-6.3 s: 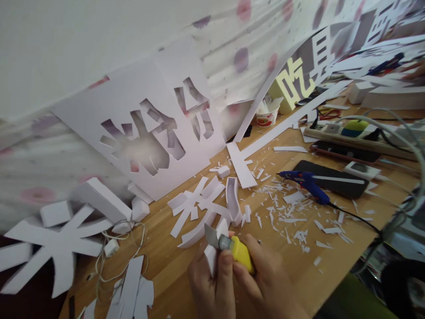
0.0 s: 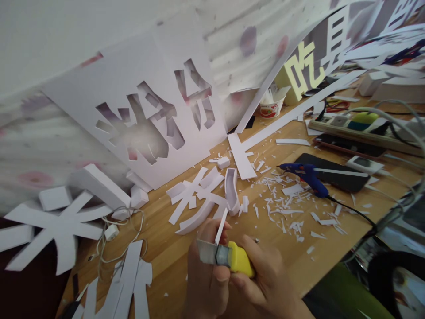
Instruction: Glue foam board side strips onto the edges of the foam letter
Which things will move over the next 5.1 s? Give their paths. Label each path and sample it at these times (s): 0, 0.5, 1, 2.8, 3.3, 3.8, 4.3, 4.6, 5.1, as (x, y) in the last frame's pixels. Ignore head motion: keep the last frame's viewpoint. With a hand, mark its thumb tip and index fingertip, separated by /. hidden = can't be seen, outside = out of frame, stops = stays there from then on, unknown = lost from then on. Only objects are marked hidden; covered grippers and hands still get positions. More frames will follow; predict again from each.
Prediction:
yellow utility knife: (239, 259) (239, 258) (237, 252) (236, 252) (245, 238) (239, 253) (241, 249) (244, 243) (260, 217)
long curved white foam strip: hidden hidden (223, 229) hidden (202, 258) (222, 228) (222, 227) (216, 239) (205, 236)
right hand: (232, 276)/(239, 266) (233, 277)/(234, 257) (228, 268)/(230, 244) (229, 263)/(231, 252) (239, 241)/(243, 241) (232, 267)/(239, 260) (231, 260)/(233, 248) (233, 252)/(236, 240) (249, 222)/(255, 232)

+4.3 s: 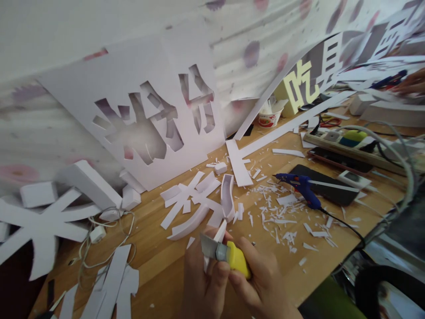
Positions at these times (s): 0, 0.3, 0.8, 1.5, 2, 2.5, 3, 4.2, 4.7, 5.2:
yellow utility knife: (236, 259) (239, 253) (255, 226) (267, 229) (273, 214) (292, 226) stops
long curved white foam strip: (218, 236) (212, 248) (200, 244) (217, 255) (210, 244) (215, 223) (179, 282) (181, 256) (180, 268) (179, 282)
left hand: (221, 262)/(221, 235) (225, 250)/(230, 242) (225, 238)/(222, 240) (220, 259)/(216, 246) (206, 255)/(211, 254) (212, 235)/(216, 238) (213, 232)/(223, 235) (219, 232)/(224, 231) (214, 231)/(220, 233) (216, 227)/(220, 227)
right hand: (227, 272)/(228, 258) (229, 263)/(231, 250) (246, 231)/(250, 242) (255, 238)/(264, 231) (274, 218)/(277, 213) (232, 216)/(224, 210) (229, 223)/(223, 217) (232, 218)/(224, 216) (225, 218)/(222, 211) (229, 218)/(216, 210)

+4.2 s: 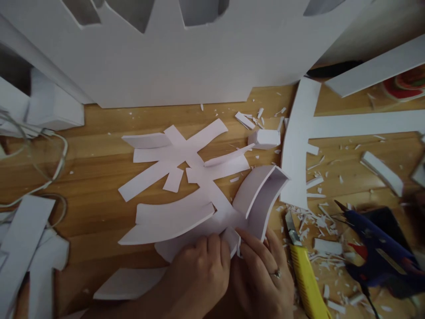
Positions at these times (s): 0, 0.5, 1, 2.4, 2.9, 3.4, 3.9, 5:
long curved white foam strip: (136, 284) (130, 300) (127, 306) (116, 302) (122, 292) (131, 300) (127, 312) (126, 291)
left hand: (211, 254)/(220, 261) (204, 252)/(212, 252) (211, 254)/(216, 243) (222, 254)/(220, 248) (224, 247)/(220, 239) (235, 247)/(226, 239) (228, 248)/(225, 238) (227, 250)/(222, 236)
right hand: (244, 255)/(233, 247) (236, 259)/(237, 248) (242, 262)/(227, 239) (237, 261)/(226, 251) (261, 255)/(247, 229) (255, 267)/(236, 242) (239, 239)/(238, 235) (242, 233)/(234, 216)

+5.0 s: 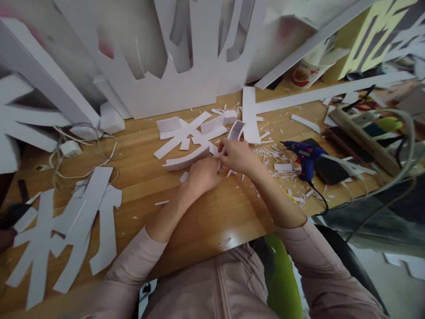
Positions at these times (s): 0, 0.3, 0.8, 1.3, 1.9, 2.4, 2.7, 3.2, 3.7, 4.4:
long curved white foam strip: (163, 202) (204, 182) (206, 182) (207, 180) (198, 182) (199, 181) (201, 184) (212, 177) (185, 198) (185, 200)
left hand: (219, 171)/(217, 171) (196, 191)/(196, 182) (185, 191)/(189, 191) (185, 189)/(192, 193) (176, 181)/(188, 175) (173, 178)/(185, 180) (177, 180)/(184, 185) (203, 185)/(201, 170) (203, 173)/(203, 174) (206, 171)/(205, 170)

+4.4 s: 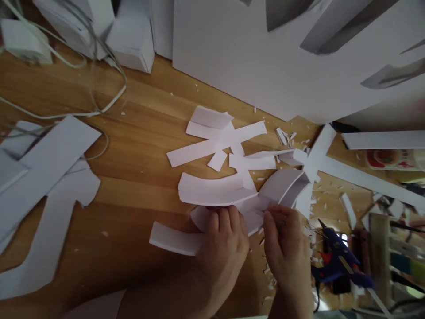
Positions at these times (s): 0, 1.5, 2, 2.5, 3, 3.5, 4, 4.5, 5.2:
long curved white foam strip: (186, 243) (175, 242) (172, 241) (174, 242) (177, 242) (177, 240) (180, 238) (177, 236) (177, 235)
left hand: (233, 222)/(229, 213) (235, 221)/(235, 203) (235, 221)/(236, 204) (235, 222)/(236, 204) (233, 220)/(238, 198) (230, 221)/(237, 199) (231, 221)/(239, 199) (232, 228)/(235, 224) (226, 222)/(232, 222)
right hand: (268, 216)/(268, 211) outside outside/(397, 283) (323, 215)/(271, 206) (329, 222)/(282, 199) (316, 210)/(277, 194) (288, 202)/(277, 188) (274, 209)/(276, 191) (265, 210)/(267, 197)

